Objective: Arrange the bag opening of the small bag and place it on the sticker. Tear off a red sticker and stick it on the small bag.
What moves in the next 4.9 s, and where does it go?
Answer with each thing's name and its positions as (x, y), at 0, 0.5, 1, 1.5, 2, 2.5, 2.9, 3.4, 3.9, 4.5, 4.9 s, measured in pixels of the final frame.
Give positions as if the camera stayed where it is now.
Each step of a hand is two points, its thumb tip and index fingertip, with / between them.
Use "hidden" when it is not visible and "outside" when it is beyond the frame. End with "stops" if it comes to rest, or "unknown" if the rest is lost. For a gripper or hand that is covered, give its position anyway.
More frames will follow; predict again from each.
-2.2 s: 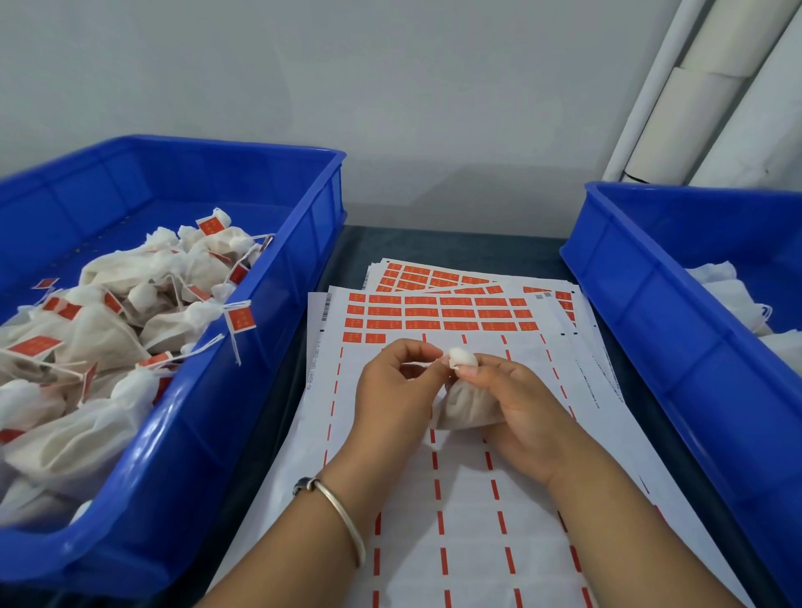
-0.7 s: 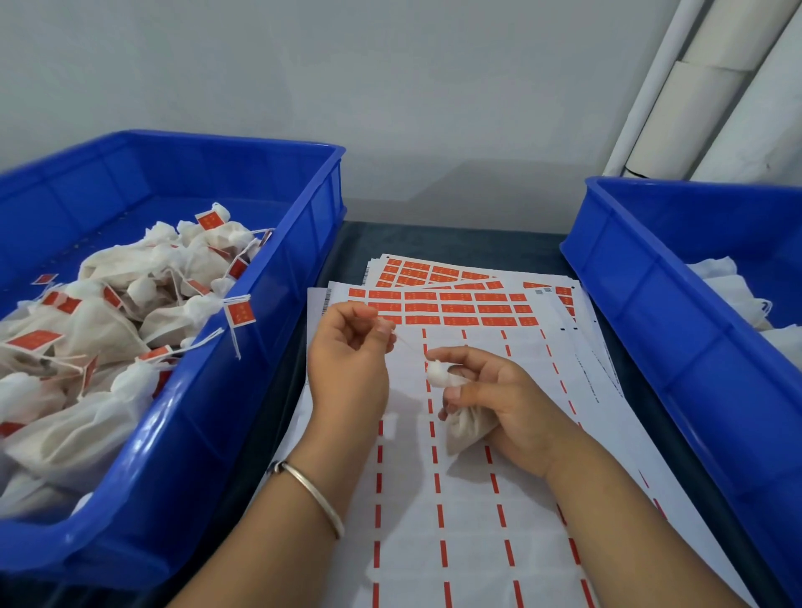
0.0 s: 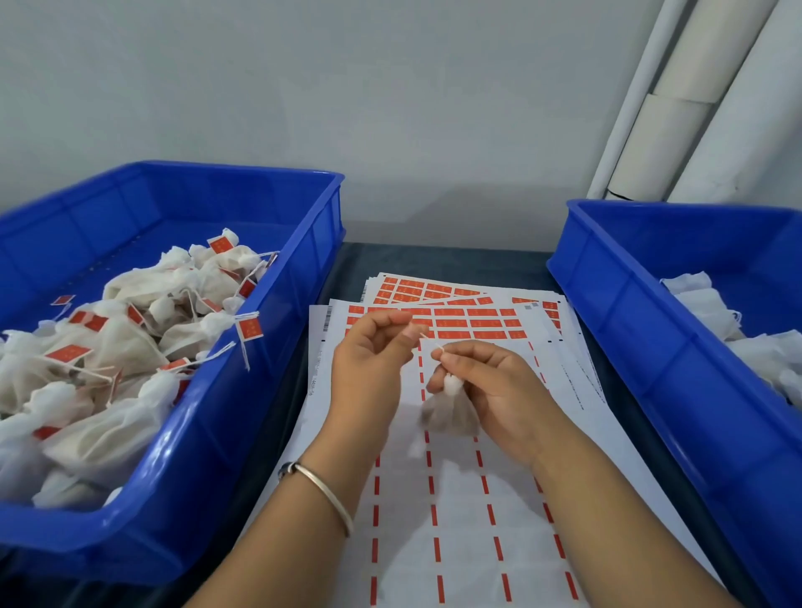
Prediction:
small white drawstring bag: (450, 409) (463, 377) (430, 377) (428, 383) (430, 386) (430, 387) (430, 387) (430, 385) (425, 377) stops
red sticker label: (369, 342) (369, 342) (369, 342) (369, 343) (369, 344) (369, 345) (372, 347) (366, 327) (356, 296) (408, 300) (399, 296)
white sheet of red stickers: (451, 451) (451, 451) (440, 428) (444, 424) (447, 428) (445, 434) (446, 441) stops
left hand: (406, 320)/(409, 312) (407, 362)/(379, 326) (413, 369)/(394, 334) (408, 366)/(400, 352) (404, 362)/(401, 352) (397, 360)/(384, 339) (399, 353)/(391, 350) (386, 343)/(382, 355) (351, 309)/(365, 316) (403, 320)/(421, 321) (410, 317)/(438, 317)
right hand: (437, 355)/(423, 354) (444, 320)/(436, 318) (419, 322)/(409, 325) (432, 330)/(418, 332) (434, 337)/(424, 336) (434, 336)/(422, 339) (432, 335)/(420, 339) (432, 335)/(420, 334) (436, 319)/(426, 320) (424, 312)/(423, 308) (427, 306)/(430, 305)

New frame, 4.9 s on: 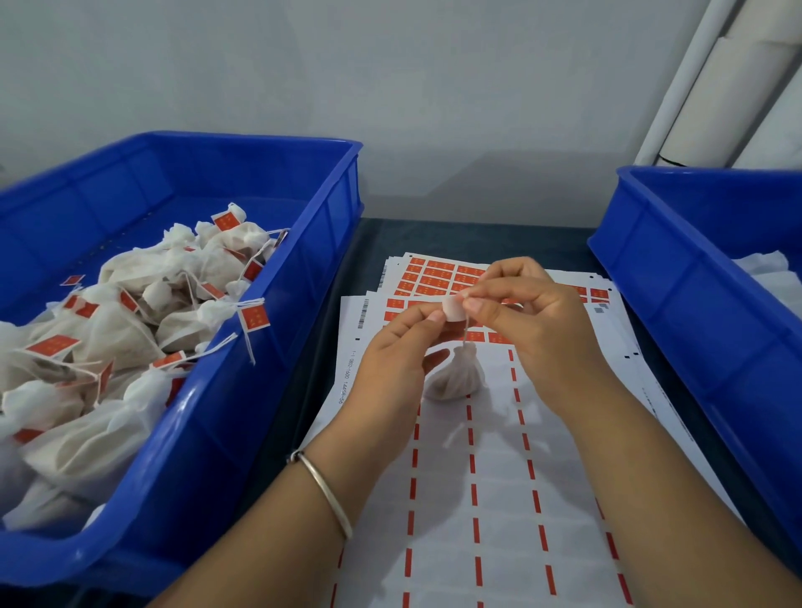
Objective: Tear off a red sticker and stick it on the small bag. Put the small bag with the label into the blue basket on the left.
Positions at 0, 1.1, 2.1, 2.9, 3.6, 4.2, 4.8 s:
small white drawstring bag: (455, 374) (449, 392) (443, 405) (458, 391) (133, 198) (185, 231) (181, 213)
red sticker label: (454, 308) (470, 317) (453, 326) (475, 316) (67, 36) (151, 156) (200, 227)
left hand: (437, 303)/(470, 305) (460, 318)/(469, 315) (457, 319)/(457, 322) (460, 302)/(473, 299) (14, 47)/(10, 34) (164, 219)/(171, 211) (522, 439)/(513, 393)
right hand: (458, 291)/(462, 291) (463, 284)/(467, 292) (449, 315)/(457, 290) (455, 317)/(472, 264) (320, 485)/(307, 442) (350, 497)/(336, 459) outside

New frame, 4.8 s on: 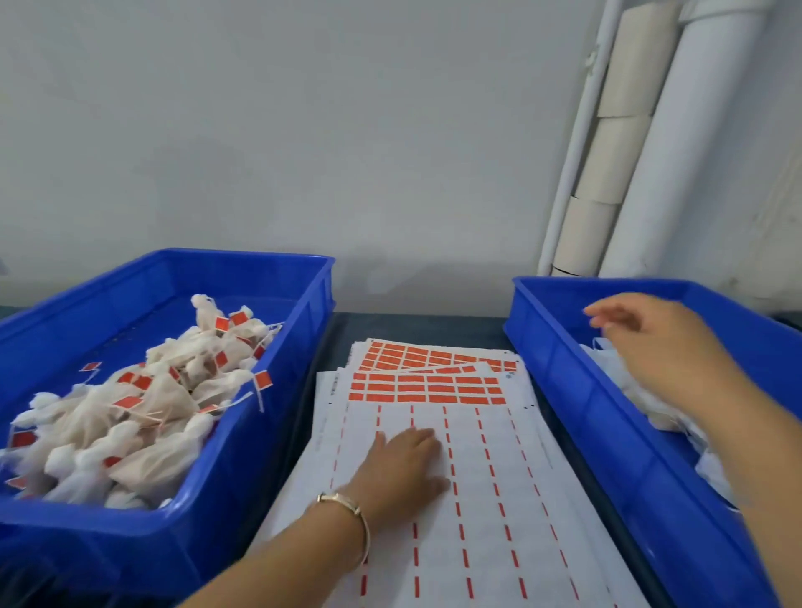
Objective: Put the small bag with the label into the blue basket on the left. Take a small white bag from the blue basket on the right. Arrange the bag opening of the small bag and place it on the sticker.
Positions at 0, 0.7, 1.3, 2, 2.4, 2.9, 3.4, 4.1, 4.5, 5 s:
small white drawstring bag: hidden (652, 402) (654, 404) (440, 370) (404, 423) (415, 430) (409, 437) (411, 467) (436, 435) (443, 425)
left hand: (450, 469)/(445, 437) (454, 458)/(445, 429) (453, 458)/(445, 431) (414, 382)/(418, 377) (418, 394)/(411, 387) (411, 393)/(414, 396) (414, 391)/(422, 386) (361, 366)/(370, 372) (361, 375)/(369, 385) (437, 430)/(437, 430)
right hand: (605, 316)/(581, 306) (653, 451)/(654, 455) (650, 400)/(647, 408) (452, 353)/(448, 356) (412, 410)/(420, 414) (414, 423)/(415, 412) (407, 412)/(397, 409) (374, 462)/(376, 452) (424, 406)/(418, 421) (428, 401)/(415, 403)

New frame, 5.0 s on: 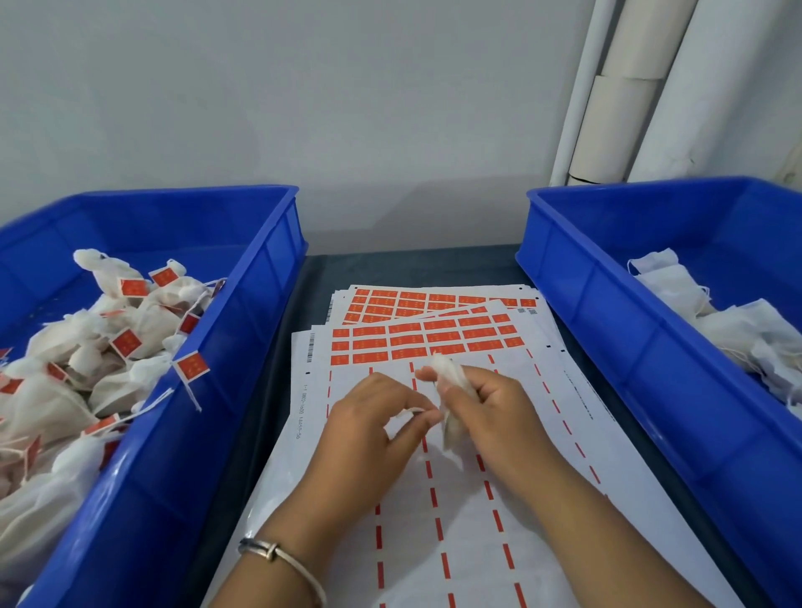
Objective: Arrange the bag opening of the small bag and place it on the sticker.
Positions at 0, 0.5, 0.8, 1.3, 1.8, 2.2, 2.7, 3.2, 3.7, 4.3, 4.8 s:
small white drawstring bag: (454, 401) (421, 433) (421, 435) (433, 417) (435, 411) (443, 408) (439, 429) (442, 433) (443, 432) (450, 435) (435, 459)
left hand: (446, 417)/(447, 412) (422, 391)/(431, 394) (413, 377)/(416, 392) (404, 370)/(415, 385) (411, 376)/(423, 388) (424, 385)/(401, 358) (414, 394)/(431, 366) (426, 408)/(421, 392) (406, 391)/(400, 387) (365, 366)/(370, 367) (391, 338)/(394, 337)
right hand: (430, 371)/(412, 375) (397, 421)/(387, 427) (391, 426)/(392, 430) (395, 420)/(408, 389) (414, 396)/(414, 382) (421, 380)/(424, 379) (424, 389)/(403, 381) (417, 391)/(403, 406) (418, 391)/(416, 415) (421, 416)/(414, 392) (432, 389)/(404, 391)

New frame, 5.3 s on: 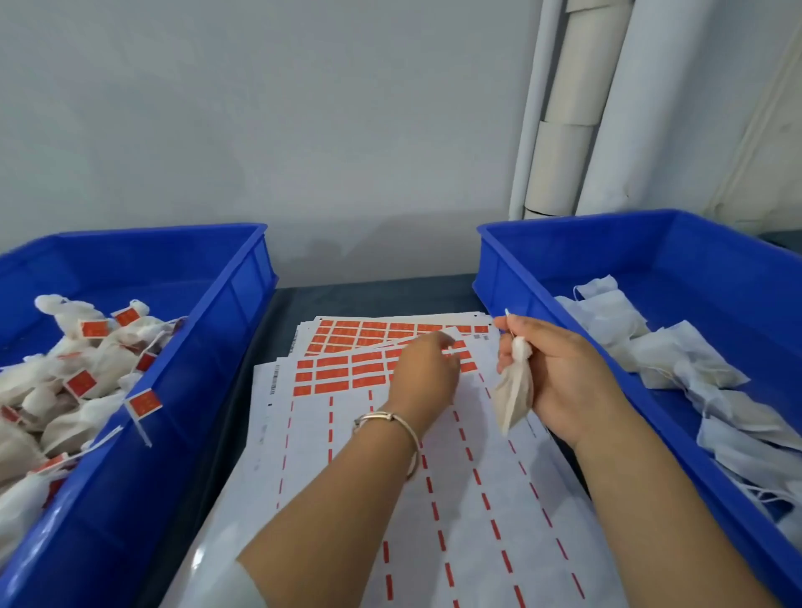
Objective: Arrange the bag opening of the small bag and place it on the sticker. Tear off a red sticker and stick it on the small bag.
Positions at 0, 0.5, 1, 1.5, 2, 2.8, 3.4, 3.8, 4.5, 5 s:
small white drawstring bag: (513, 389) (487, 405) (485, 432) (496, 442) (495, 447) stops
red sticker label: (466, 367) (466, 367) (466, 367) (466, 367) (466, 367) (466, 367) (466, 367) (466, 367) (466, 367) (450, 383)
white sheet of red stickers: (407, 466) (356, 487) (349, 491) stops
left hand: (461, 355)/(453, 341) (455, 406)/(429, 373) (447, 403)/(435, 384) (443, 393)/(435, 374) (446, 396)/(443, 389) (445, 393)/(444, 382) (438, 383)/(437, 377) (448, 394)/(441, 378) (429, 379)/(429, 374) (445, 392)/(440, 375)
right hand: (504, 316)/(488, 323) (476, 343)/(463, 351) (467, 370)/(460, 378) (447, 386)/(459, 353) (448, 383)/(465, 344) (449, 384)/(465, 349) (449, 382)/(464, 348) (451, 380)/(463, 349) (448, 386)/(462, 345) (449, 384)/(462, 340)

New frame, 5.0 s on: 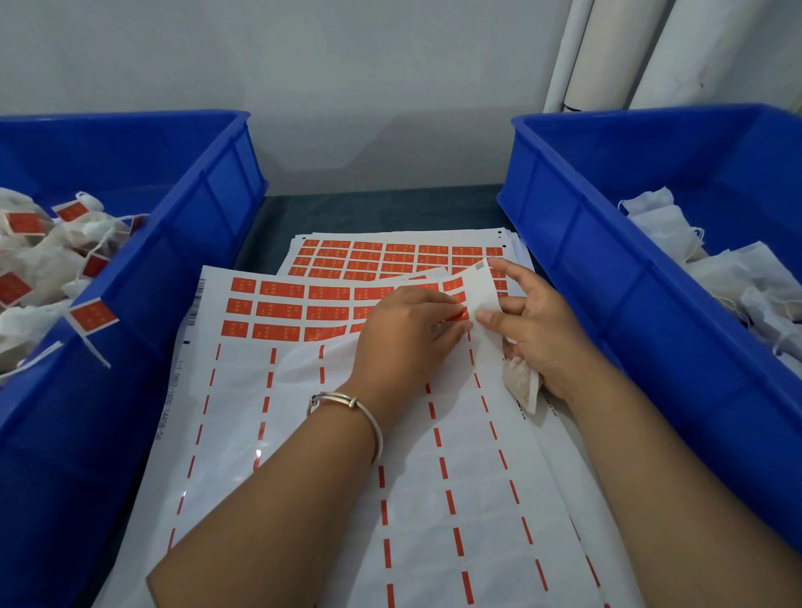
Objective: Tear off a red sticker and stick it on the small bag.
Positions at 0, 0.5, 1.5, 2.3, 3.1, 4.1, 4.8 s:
small white drawstring bag: (521, 380) (519, 381) (520, 380) (523, 373) (450, 363) (454, 363) (457, 361)
red sticker label: (456, 317) (458, 320) (459, 323) (402, 288) (473, 280) (480, 293) (488, 294)
left hand: (466, 315)/(459, 295) (463, 309)/(461, 300) (466, 312)/(462, 303) (392, 273)/(404, 285) (458, 272)/(476, 269) (464, 276)/(478, 277) (462, 284)/(478, 280)
right hand: (469, 305)/(489, 255) (470, 311)/(484, 265) (467, 310)/(483, 272) (495, 295)/(498, 267) (470, 278)/(492, 217) (487, 269)/(514, 218) (497, 265)/(526, 220)

